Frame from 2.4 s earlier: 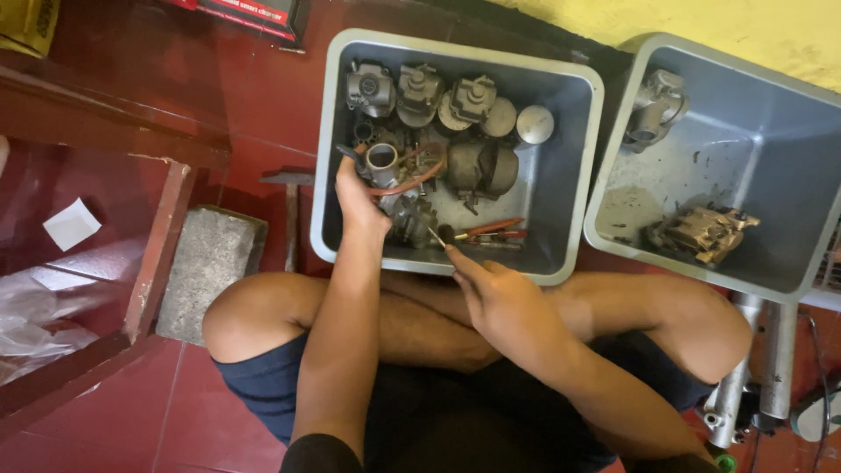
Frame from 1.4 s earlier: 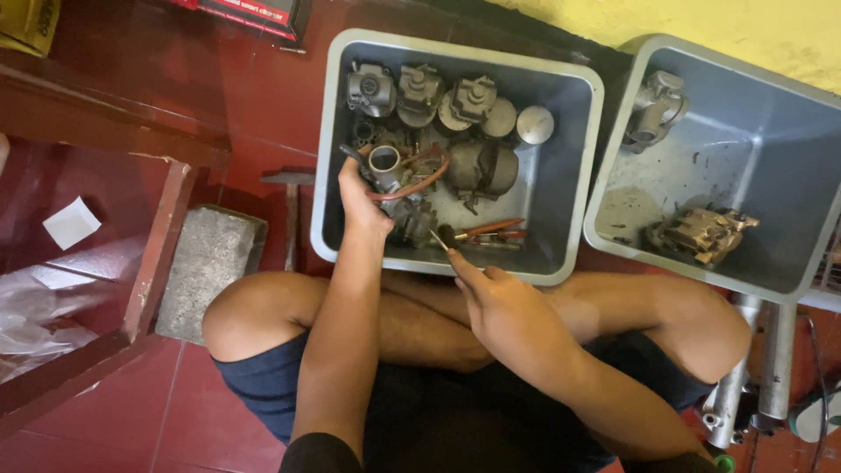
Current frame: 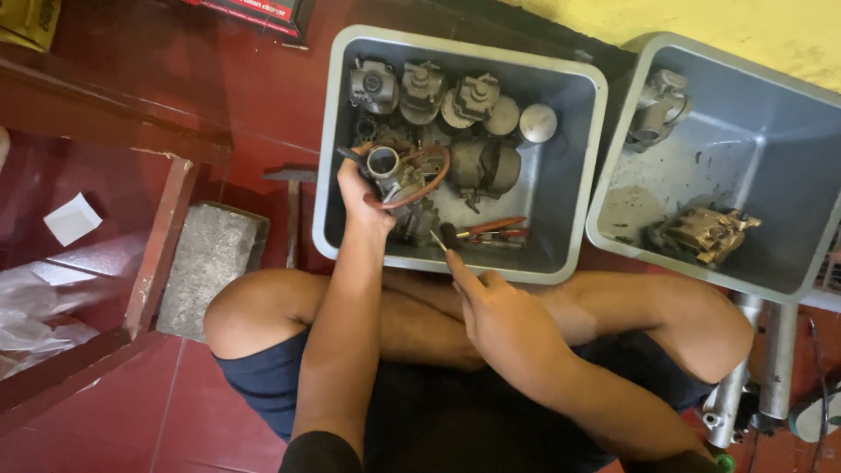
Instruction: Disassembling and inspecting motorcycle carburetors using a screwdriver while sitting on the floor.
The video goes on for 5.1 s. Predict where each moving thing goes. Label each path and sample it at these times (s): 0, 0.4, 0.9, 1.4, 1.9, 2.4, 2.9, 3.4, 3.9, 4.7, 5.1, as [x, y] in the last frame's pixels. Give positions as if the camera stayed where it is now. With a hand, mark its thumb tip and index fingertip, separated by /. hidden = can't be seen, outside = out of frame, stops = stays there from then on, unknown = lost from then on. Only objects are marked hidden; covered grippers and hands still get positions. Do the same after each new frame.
metal carburetor with red hose: [393, 176] [391, 176] [389, 178] [386, 178] [386, 181] [385, 181] [381, 180] [376, 179] [377, 177] [386, 168] [393, 166]
left hand: [367, 145]/[384, 140] [365, 146]/[383, 141] [364, 149]/[380, 142] [360, 151]/[370, 146] [359, 154]/[354, 164] [354, 153]/[373, 145] [341, 158]/[363, 146] [340, 156]/[360, 145] [344, 156]/[360, 148] [362, 142]/[377, 141] [367, 133]/[385, 138]
right hand: [460, 296]/[449, 252] [466, 300]/[453, 255] [465, 303]/[449, 255] [456, 298]/[447, 254] [466, 312]/[452, 263] [457, 303]/[446, 256] [466, 301]/[452, 254] [457, 301]/[441, 259] [453, 303]/[441, 259] [478, 279]/[455, 249] [485, 276]/[455, 252]

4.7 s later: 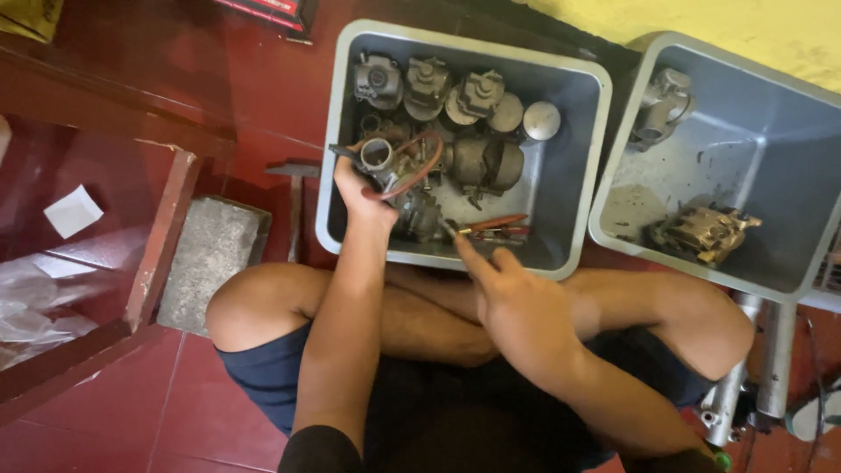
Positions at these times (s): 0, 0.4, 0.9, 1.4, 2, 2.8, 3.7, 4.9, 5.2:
metal carburetor with red hose: [390, 166] [398, 163] [402, 162] [404, 160] [404, 161] [406, 161] [405, 164] [413, 160] [413, 163]
dark-handled screwdriver: [456, 236] [455, 238] [459, 234] [466, 232] [474, 225] [468, 228] [452, 226] [461, 220] [452, 224]
left hand: [368, 139]/[383, 138] [372, 130]/[390, 135] [376, 129]/[388, 135] [374, 128]/[384, 138] [376, 140]/[397, 139] [374, 120]/[375, 117] [378, 122]/[376, 120] [387, 122]/[383, 128] [390, 126]/[386, 133]
right hand: [482, 276]/[459, 246] [489, 273]/[460, 249] [492, 272]/[466, 246] [500, 271]/[472, 246] [494, 257]/[487, 227] [493, 265]/[474, 234] [475, 264]/[454, 234] [487, 265]/[464, 227] [482, 267]/[457, 231]

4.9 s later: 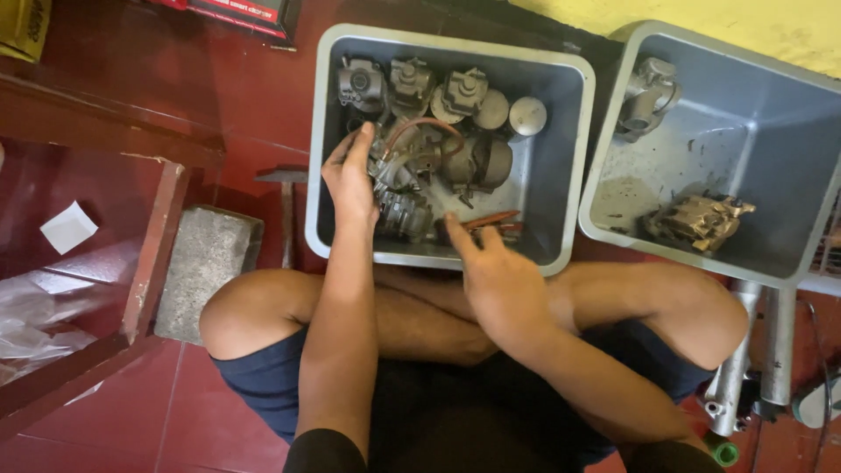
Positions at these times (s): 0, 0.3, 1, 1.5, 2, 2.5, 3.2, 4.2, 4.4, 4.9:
metal carburetor with red hose: [398, 159] [399, 162] [399, 161] [398, 161] [398, 160] [381, 158] [370, 161] [363, 137] [365, 137] [375, 148]
dark-handled screwdriver: [448, 217] [440, 221] [444, 217] [450, 221] [445, 221] [458, 228] [433, 252] [518, 202] [500, 204] hidden
left hand: [370, 122]/[367, 128] [374, 126]/[371, 132] [373, 124]/[370, 130] [371, 124]/[372, 131] [369, 122]/[370, 131] [337, 130]/[368, 135] [329, 140]/[355, 128] [338, 135]/[363, 130] [341, 133]/[365, 129] [353, 137]/[375, 136]
right hand: [476, 260]/[451, 223] [471, 263]/[444, 227] [462, 248]/[446, 222] [464, 248]/[448, 227] [456, 251]/[434, 233] [494, 258]/[467, 230] [463, 279]/[437, 253] [512, 227]/[513, 206] [491, 219]/[496, 197] [489, 224]/[478, 211]

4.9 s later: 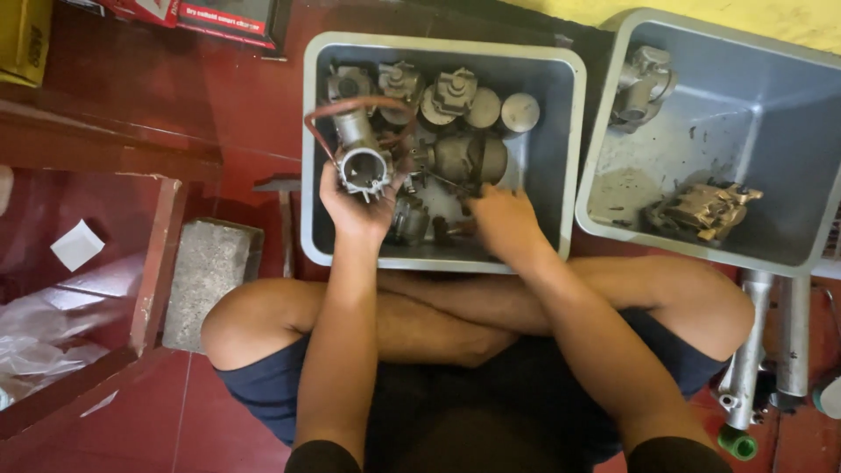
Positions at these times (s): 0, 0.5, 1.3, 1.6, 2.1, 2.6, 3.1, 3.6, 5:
metal carburetor with red hose: [361, 154] [369, 162] [407, 168] [414, 169] [424, 179] [427, 183] [427, 183] [419, 177] [430, 185]
orange-handled paintbrush: [467, 226] [472, 215] [482, 214] [484, 213] [489, 220] [490, 220] [484, 227] [489, 215] [491, 218]
left hand: [339, 144]/[362, 141] [335, 142]/[341, 136] [381, 143]/[380, 142] [387, 147]/[382, 145] [406, 154]/[398, 146] [411, 158]/[403, 148] [410, 158]/[406, 155] [402, 152]/[399, 153] [415, 160]/[408, 161]
right hand: [485, 222]/[474, 210] [470, 223]/[470, 207] [471, 214]/[476, 194] [468, 211]/[471, 198] [466, 209]/[465, 211] [476, 207]/[476, 208] [460, 215]/[458, 212] [483, 206]/[479, 204] [471, 198]/[469, 205]

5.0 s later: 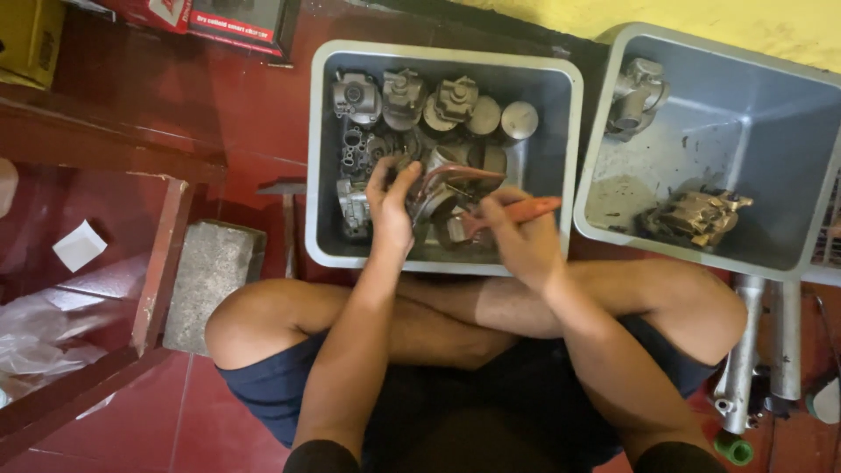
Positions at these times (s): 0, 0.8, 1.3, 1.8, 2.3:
left hand: [421, 163]/[414, 165] [422, 163]/[413, 158] [416, 159]/[414, 169] [404, 152]/[406, 163] [407, 157]/[408, 169]
right hand: [476, 200]/[473, 208] [472, 207]/[467, 211] [483, 203]/[476, 206] [496, 202]/[490, 211] [474, 205]/[470, 220]

